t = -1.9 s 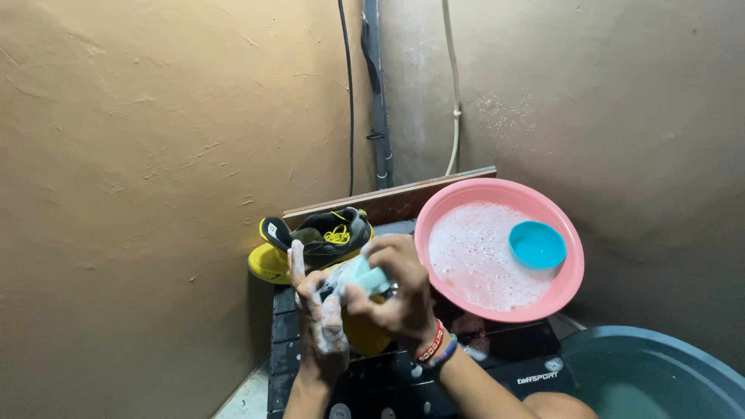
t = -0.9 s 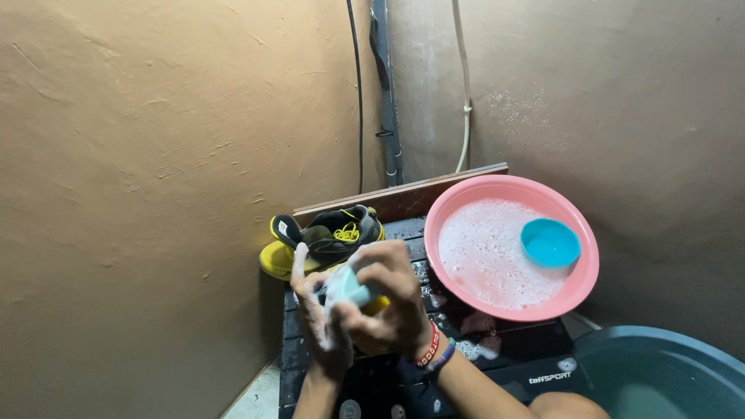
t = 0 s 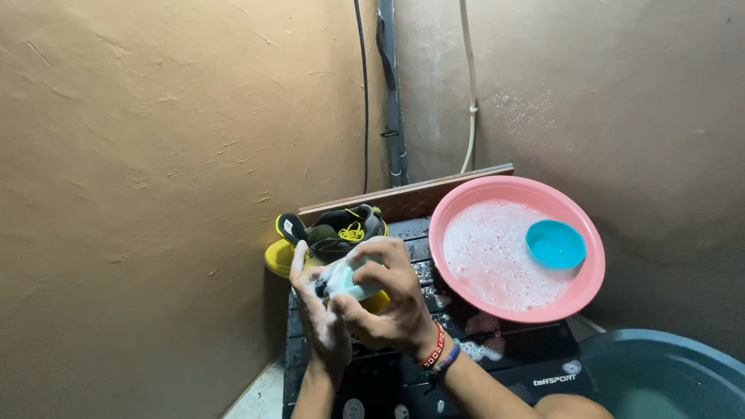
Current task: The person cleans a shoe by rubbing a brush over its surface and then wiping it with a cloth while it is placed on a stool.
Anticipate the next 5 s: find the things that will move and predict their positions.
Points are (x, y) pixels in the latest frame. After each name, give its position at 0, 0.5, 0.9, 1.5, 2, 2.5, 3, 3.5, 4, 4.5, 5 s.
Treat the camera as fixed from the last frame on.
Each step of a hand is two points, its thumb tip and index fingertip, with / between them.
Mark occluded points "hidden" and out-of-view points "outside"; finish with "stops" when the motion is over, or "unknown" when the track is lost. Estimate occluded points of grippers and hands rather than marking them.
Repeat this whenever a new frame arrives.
soapy yellow and black sneaker: (345, 296) (357, 290) (359, 296) (359, 283) (360, 273) (353, 275) (353, 274) (357, 272) (346, 284) stops
light blue scrub brush: (350, 282) (359, 283) (356, 297) (353, 301) (373, 264) (363, 284) (371, 279) (383, 254) (372, 263) (370, 268) (384, 263)
left hand: (335, 305)/(326, 270) (354, 306)/(339, 267) (361, 285)/(358, 264) (352, 289)/(357, 261) (370, 282)/(345, 256) (352, 280)/(346, 252) (366, 289)/(349, 254) (350, 281)/(339, 263) (343, 279)/(319, 279) (331, 280)/(311, 281) (334, 281)/(314, 281)
right hand: (338, 296)/(360, 290) (345, 296)/(369, 285) (330, 312)/(355, 288) (329, 319)/(355, 307) (354, 279)/(375, 278) (345, 297)/(367, 300) (356, 295)/(381, 287) (376, 260)/(389, 265) (365, 268)/(379, 270) (357, 275)/(377, 278) (374, 258)/(389, 270)

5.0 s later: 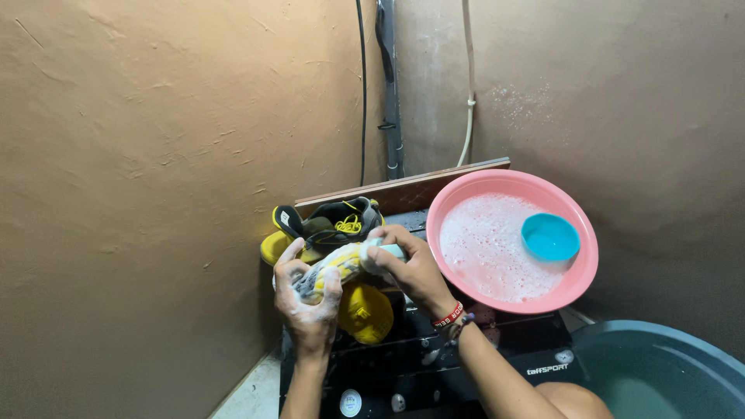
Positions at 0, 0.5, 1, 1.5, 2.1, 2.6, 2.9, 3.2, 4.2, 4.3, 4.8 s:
soapy yellow and black sneaker: (343, 274) (340, 276) (340, 279) (336, 276) (326, 270) (328, 268) (328, 268) (325, 263) (338, 259) stops
light blue scrub brush: (381, 255) (387, 265) (398, 274) (400, 276) (372, 287) (382, 273) (366, 285) (360, 286) (388, 251) (365, 264) (364, 258)
left hand: (332, 272)/(312, 272) (331, 273)/(304, 274) (322, 274)/(295, 275) (317, 267)/(291, 271) (304, 259)/(282, 269) (312, 258)/(288, 268) (310, 257)/(286, 264) (312, 255)/(287, 261) (333, 251)/(306, 256) (336, 252)/(309, 255) (338, 249)/(312, 253)
right hand: (371, 250)/(385, 262) (373, 258)/(386, 268) (384, 268)/(392, 277) (387, 272)/(397, 281) (354, 295)/(373, 295) (368, 270)/(380, 276) (347, 291)/(362, 293) (342, 295)/(356, 293) (371, 256)/(382, 265) (344, 285)/(359, 283) (347, 271)/(358, 274)

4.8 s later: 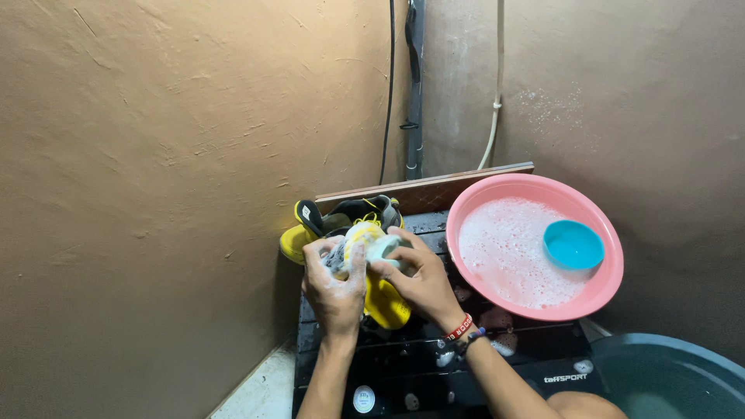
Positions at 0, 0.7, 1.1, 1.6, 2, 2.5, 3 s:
soapy yellow and black sneaker: (360, 250) (365, 248) (372, 251) (372, 249) (373, 249) (368, 257) (368, 267)
light blue scrub brush: (388, 253) (392, 249) (399, 256) (400, 252) (402, 251) (439, 259) (442, 272)
left hand: (363, 242)/(336, 245) (370, 241)/(343, 240) (374, 243)/(346, 241) (376, 240)/(346, 241) (378, 243)/(347, 241) (368, 245)/(316, 236) (344, 259)/(320, 234)
right hand: (370, 265)/(380, 268) (373, 270)/(387, 275) (376, 271)/(389, 275) (382, 260)/(396, 268) (389, 258)/(405, 269) (442, 243)/(452, 268) (434, 262)/(446, 271)

